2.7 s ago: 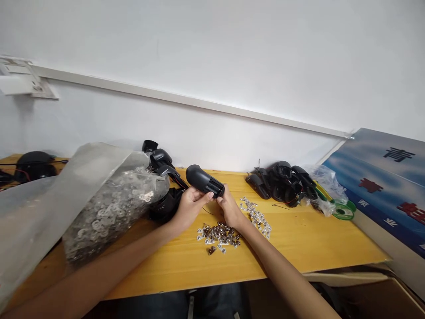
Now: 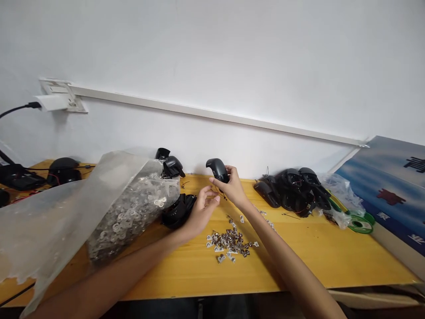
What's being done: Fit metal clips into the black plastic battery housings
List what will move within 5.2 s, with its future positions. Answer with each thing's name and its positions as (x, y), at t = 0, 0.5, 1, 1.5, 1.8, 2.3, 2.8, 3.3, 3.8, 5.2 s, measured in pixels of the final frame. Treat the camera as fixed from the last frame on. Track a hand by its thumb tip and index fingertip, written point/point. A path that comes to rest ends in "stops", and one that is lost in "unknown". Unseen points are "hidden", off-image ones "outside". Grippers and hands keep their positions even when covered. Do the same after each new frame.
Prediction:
black plastic battery housing: (218, 170) (212, 183) (216, 183) (219, 183) (217, 183) (222, 185) (235, 187) (228, 184) (227, 186) (215, 190)
small metal clip: hidden hidden (231, 214) (227, 199) (224, 202) hidden hidden hidden hidden hidden
left hand: (218, 197)/(216, 190) (215, 192)/(214, 191) (221, 202)/(218, 191) (225, 204)/(220, 193) (225, 204)/(220, 194) (224, 207)/(223, 198) (228, 211)/(224, 198) (227, 205)/(222, 197) (227, 207)/(224, 199) (229, 204)/(225, 201)
right hand: (210, 178)/(221, 168) (230, 204)/(230, 201) (235, 217)/(229, 215) (227, 200)/(227, 197) (225, 200)/(226, 200) (224, 202)/(229, 202) (225, 205)/(233, 200) (232, 204)/(233, 199) (231, 209)/(227, 206) (230, 205)/(227, 205)

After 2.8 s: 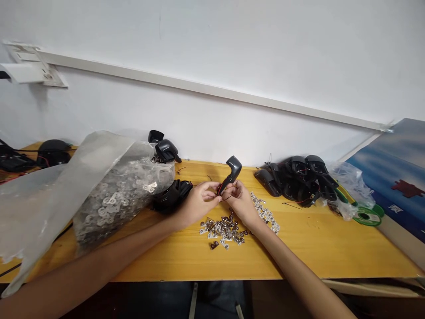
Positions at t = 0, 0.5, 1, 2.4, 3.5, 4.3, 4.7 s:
black plastic battery housing: (231, 174) (223, 170) (223, 173) (210, 176) (210, 177) (208, 178) (222, 183)
right hand: (220, 193)/(228, 188) (227, 191)/(229, 187) (226, 196)/(222, 194) (225, 193)/(223, 192) stops

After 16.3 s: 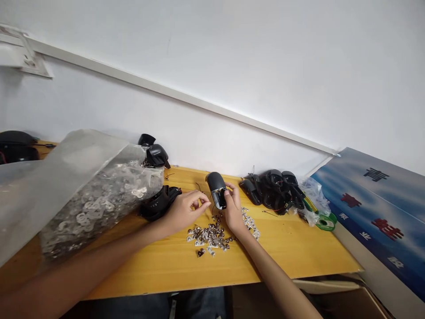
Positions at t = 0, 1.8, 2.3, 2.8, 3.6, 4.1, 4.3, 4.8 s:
black plastic battery housing: (217, 190) (300, 229) stops
black plastic battery housing: (158, 205) (158, 205) (158, 205) (192, 178) (208, 180) (204, 178) stops
small metal clip: hidden hidden hidden hidden hidden (220, 213) (214, 193) (203, 193)
left hand: (206, 203)/(207, 205) (211, 218)/(209, 220) unknown
right hand: (227, 190)/(224, 185) (303, 236)/(308, 238) (167, 221)/(161, 198) (197, 180)/(202, 176) (224, 178)/(217, 181) (220, 209)/(220, 212) (214, 194)/(215, 195) (205, 190)/(205, 192)

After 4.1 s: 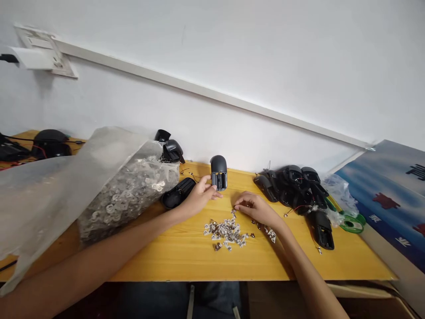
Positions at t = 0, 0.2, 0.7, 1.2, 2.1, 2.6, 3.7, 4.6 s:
black plastic battery housing: (218, 173) (216, 171) (217, 170) (222, 170) (224, 175) (221, 175) (215, 176) (247, 189)
small metal clip: (234, 208) (229, 188) (218, 188) hidden hidden hidden hidden hidden
left hand: (219, 186)/(217, 180) (218, 187)/(216, 178) (216, 186)/(215, 176) (222, 189)/(218, 179) (222, 194)/(219, 182) (221, 185)/(219, 183) (222, 189)/(219, 184) (232, 209)/(231, 209)
right hand: (235, 205)/(235, 207) (229, 189)/(230, 190) (220, 185)/(220, 187) (219, 185)/(227, 187) (224, 194)/(223, 193) (228, 192)/(228, 193) (228, 190)/(219, 186) (232, 195)/(248, 179)

